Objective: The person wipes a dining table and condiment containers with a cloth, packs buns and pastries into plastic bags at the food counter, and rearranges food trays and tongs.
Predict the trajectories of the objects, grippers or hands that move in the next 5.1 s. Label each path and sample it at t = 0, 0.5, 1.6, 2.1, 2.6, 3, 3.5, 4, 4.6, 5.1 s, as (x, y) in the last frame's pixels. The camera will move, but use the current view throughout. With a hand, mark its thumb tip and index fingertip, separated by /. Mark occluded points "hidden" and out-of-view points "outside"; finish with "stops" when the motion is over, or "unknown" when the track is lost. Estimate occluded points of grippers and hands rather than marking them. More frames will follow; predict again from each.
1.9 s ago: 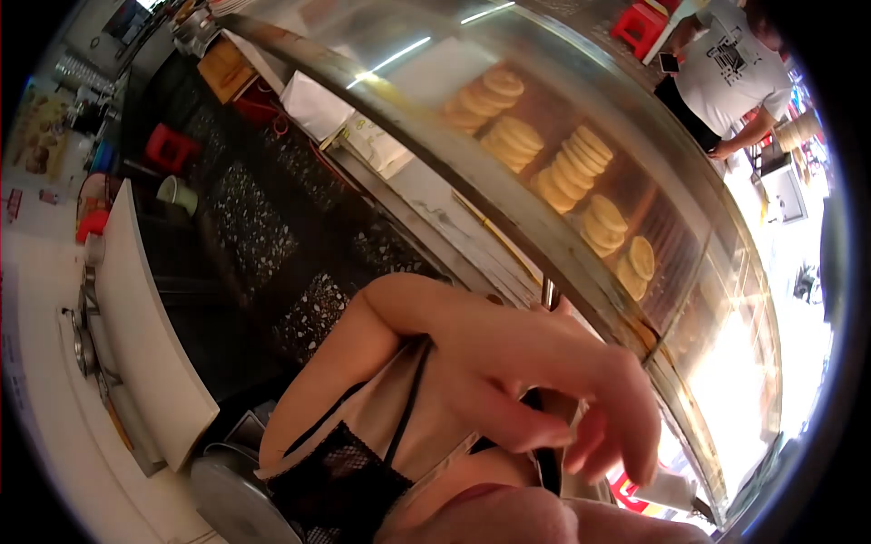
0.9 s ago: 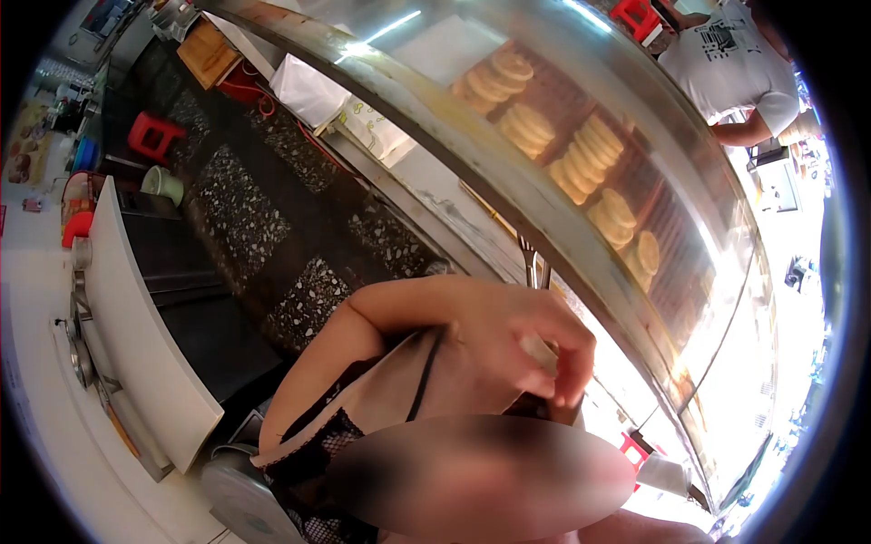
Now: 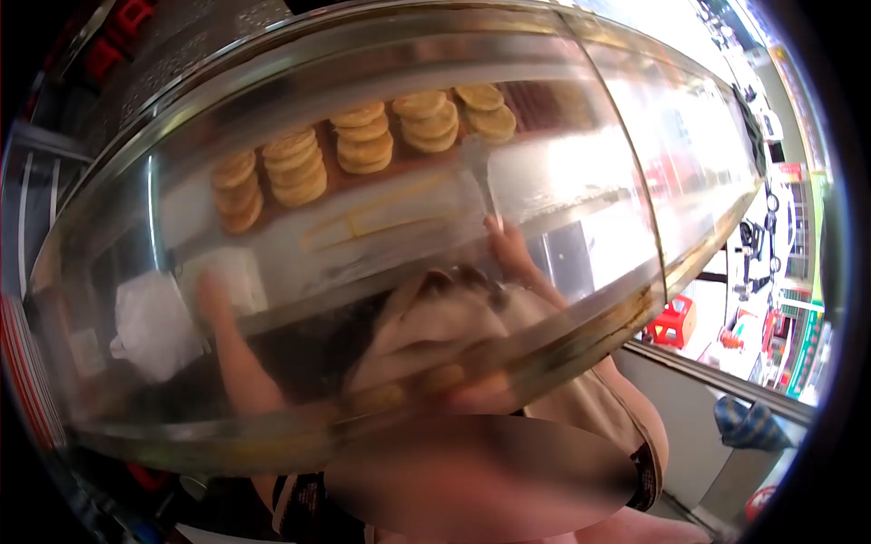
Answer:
metal tongs: (480, 174) (522, 171) (538, 147) (541, 147) (541, 150) (539, 153) (509, 138) (507, 150) (510, 200) (510, 253)
round golden flatbread: (479, 95) (479, 95) (479, 95) (479, 95) (479, 95) (479, 95) (480, 105) (483, 121) hidden hidden
green and white paper bag: (229, 282) (227, 280) (395, 240) (394, 240) (391, 239) (390, 239) (391, 239) (383, 241) hidden hidden
left hand: (214, 280)/(207, 272) (207, 274)/(204, 270) (392, 236)/(392, 232) (390, 237)/(393, 232) (388, 236)/(390, 232) (386, 238)/(390, 232) (384, 241)/(389, 232) (391, 237)/(387, 235) (368, 246)/(366, 242) (386, 256)/(372, 238)
right hand: (484, 223)/(484, 227) (528, 180)/(512, 194) (540, 163)/(536, 180) (541, 153)/(539, 173) (542, 157)/(535, 173) (542, 169)/(536, 184) (508, 155)/(508, 174) (510, 177)/(508, 186) (498, 248)/(497, 234) (509, 258)/(502, 239)

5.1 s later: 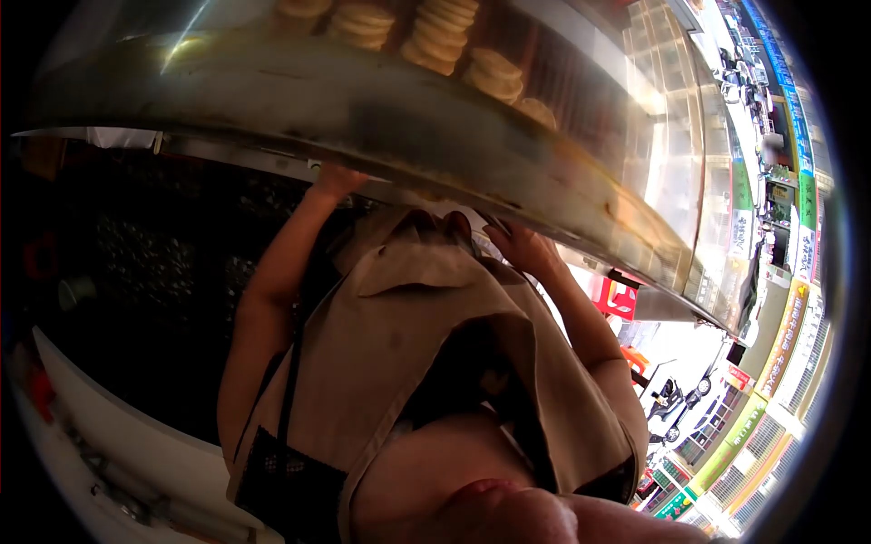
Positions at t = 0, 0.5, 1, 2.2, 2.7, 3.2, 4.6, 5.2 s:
metal tongs: (493, 224) hidden hidden (470, 194) (462, 189) hidden (504, 185) (504, 185)
green and white paper bag: hidden hidden hidden (400, 52) (403, 62) (340, 160) (365, 125) (368, 121)
left hand: (375, 155)/(374, 131) (377, 146)/(382, 125) (355, 144)/(354, 120) (376, 113)/(382, 107) (379, 113)/(395, 109) (304, 139)/(319, 126) (129, 96)/(125, 100) (164, 166)/(147, 148)
right hand: (489, 228)/(494, 207) (497, 233)/(498, 214) (508, 242)/(512, 219) (471, 209)/(471, 211) (450, 187)/(450, 188) (524, 210)/(534, 192) (365, 124)/(369, 117) (204, 101)/(204, 104)

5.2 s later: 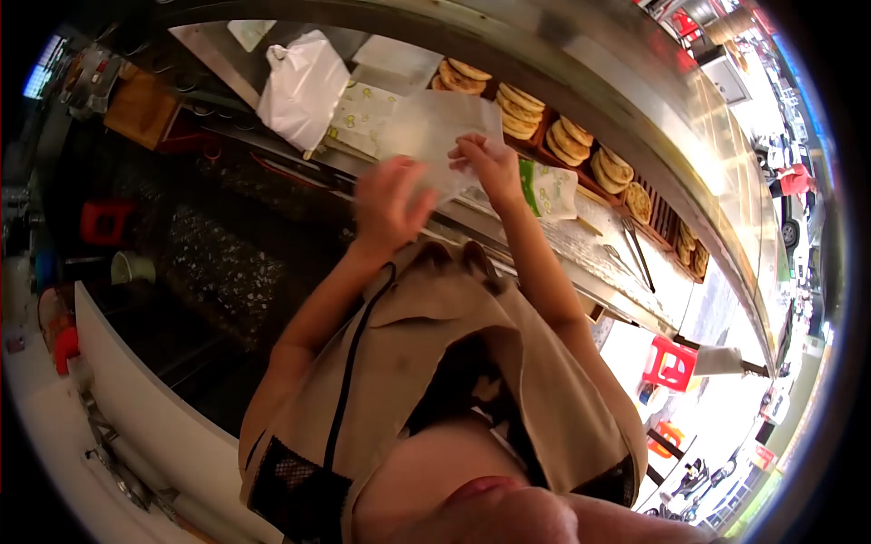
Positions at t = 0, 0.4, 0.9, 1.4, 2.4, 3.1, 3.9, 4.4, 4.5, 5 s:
small clear plastic bag: (435, 136) (521, 188) (454, 174) (310, 165) (55, 109) (102, 88) (351, 215) (506, 285) (505, 284) (484, 216)
perforated steel steamer drawer: hidden hidden hidden (136, 48) (72, 118) (98, 92) (129, 45) hidden hidden hidden
pale steamed bun: hidden hidden hidden hidden (55, 140) (103, 81) (353, 237) (511, 295) (507, 289) (481, 218)
left hand: (433, 190)/(421, 164) (491, 181)/(487, 184) (386, 144)/(398, 144) (233, 103)/(234, 99) (47, 164)/(50, 164) (50, 136)/(58, 137) (312, 128)/(347, 174) (494, 232)/(501, 226) (509, 238)/(519, 236) (511, 183)/(517, 183)
right hand: (466, 143)/(458, 144) (561, 197)/(568, 196) (510, 173)/(513, 177) (378, 124)/(335, 99) (56, 137)/(54, 130) (118, 27)/(97, 61) (384, 197)/(333, 182) (523, 295)/(515, 261) (551, 287)/(519, 268) (484, 232)/(500, 219)

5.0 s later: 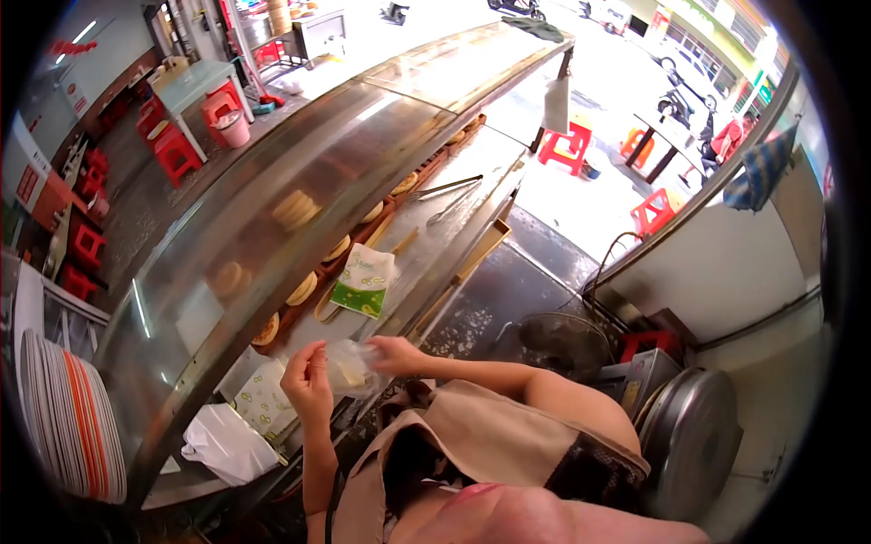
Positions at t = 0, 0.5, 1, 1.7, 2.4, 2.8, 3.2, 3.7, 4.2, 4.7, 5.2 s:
small clear plastic bag: (350, 367) (374, 352) (401, 298) (410, 308) (434, 304) (417, 315) (364, 260) (373, 266) (362, 266) stops
pale steamed bun: (351, 370) (388, 351) hidden hidden (427, 301) (411, 314) (369, 263) (374, 265) stops
translucent plastic carrier bag: hidden hidden hidden hidden hidden hidden hidden (232, 443) (231, 438) (229, 439) (268, 386)
left hand: (319, 352)/(320, 347) (311, 360)/(317, 367) (395, 322)/(385, 301) (390, 312)/(398, 299) (421, 309)/(416, 318) (411, 343)/(415, 345) (306, 403)/(299, 401) (225, 442)/(223, 446) (219, 426)/(208, 422) (215, 430)/(202, 423) (194, 417)/(204, 414)
right hand: (369, 364)/(365, 342) (405, 319)/(398, 326) (408, 311)/(399, 306) (426, 295)/(408, 282) (438, 318)/(423, 283) (415, 307)/(403, 321) (361, 246)/(363, 263) (353, 287)/(355, 268) (226, 408)/(234, 411) (204, 412)/(216, 421) (271, 329)/(265, 344)

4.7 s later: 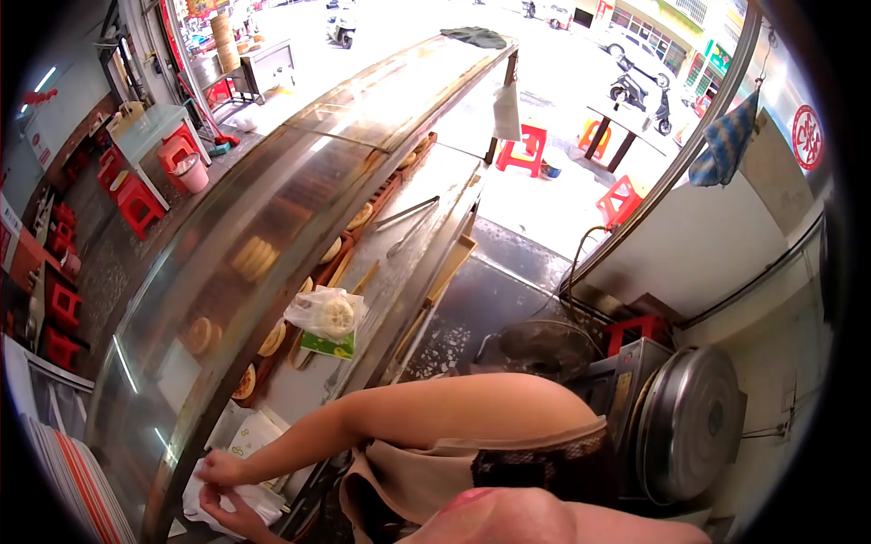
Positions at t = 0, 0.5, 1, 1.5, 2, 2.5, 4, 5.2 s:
green and white paper bag: (329, 337) (329, 337) (329, 337) (329, 337) (329, 337) (329, 337) (334, 536) hidden
small clear plastic bag: (327, 313) (327, 313) (327, 313) (327, 313) (327, 313) (327, 313) (304, 541) hidden
pale steamed bun: (336, 316) (336, 316) (336, 316) (336, 316) (336, 316) (336, 316) (309, 532) hidden
translucent plastic carrier bag: (229, 495) (255, 441) (333, 374) (329, 367) (326, 373) (346, 409) (312, 534) hidden
left hand: (212, 490)/(199, 484) (191, 479)/(200, 474) (299, 385)/(302, 385) (288, 391)/(281, 389) (287, 407)/(283, 398) (317, 436)/(317, 445) outside unknown
right hand: (197, 475)/(211, 483) (243, 391)/(240, 405) (349, 323)/(346, 331) (376, 331)/(383, 326) (366, 321)/(364, 315) (351, 313)/(364, 324) (316, 527)/(305, 528) unknown

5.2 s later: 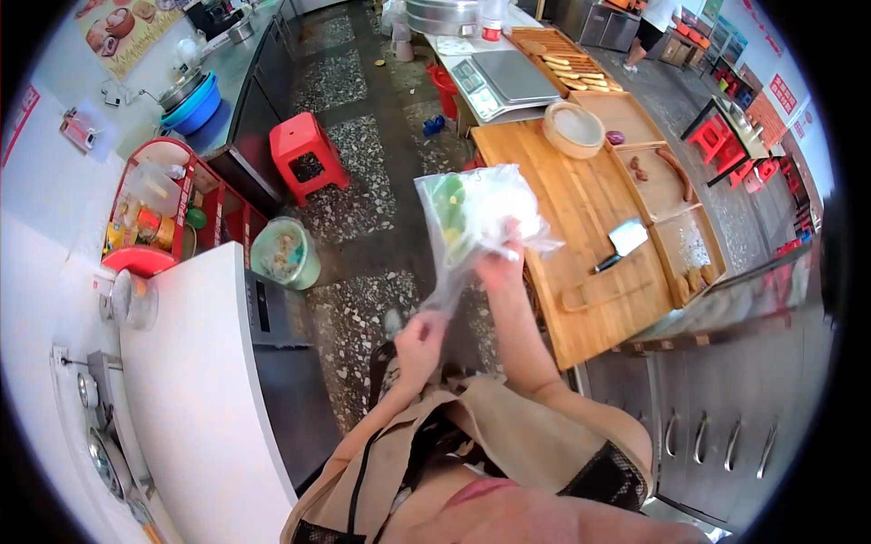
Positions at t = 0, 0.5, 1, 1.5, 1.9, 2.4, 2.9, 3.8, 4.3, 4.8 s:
green and white paper bag: (465, 215) (396, 151) (407, 58) (418, 19) (463, 1) outside (518, 6) stops
small clear plastic bag: (495, 211) hidden hidden hidden hidden hidden hidden (517, 15) stops
pale steamed bun: (495, 215) hidden hidden hidden hidden hidden hidden hidden (517, 7) (517, 7)
translucent plastic carrier bag: (479, 222) (426, 171) (406, 81) (424, 35) (462, 20) outside (520, 11) stops
flat brown pancake: (519, 42) (519, 42) (519, 42) (519, 42) (519, 42) (519, 42) (519, 42) (519, 42) (534, 54) (569, 37)
left hand: (439, 324)/(440, 318) (410, 130)/(416, 130) (386, 30)/(391, 29) (404, 9)/(412, 8) (441, 5)/(459, 1) outside stops
right hand: (513, 215)/(493, 194) (421, 162)/(413, 167) (427, 70)/(441, 67) (440, 18)/(438, 20) (458, 4)/(462, 5) outside (526, 3)/(529, 5) (533, 41)/(535, 43) (545, 48)/(548, 51) (576, 34)/(579, 39)

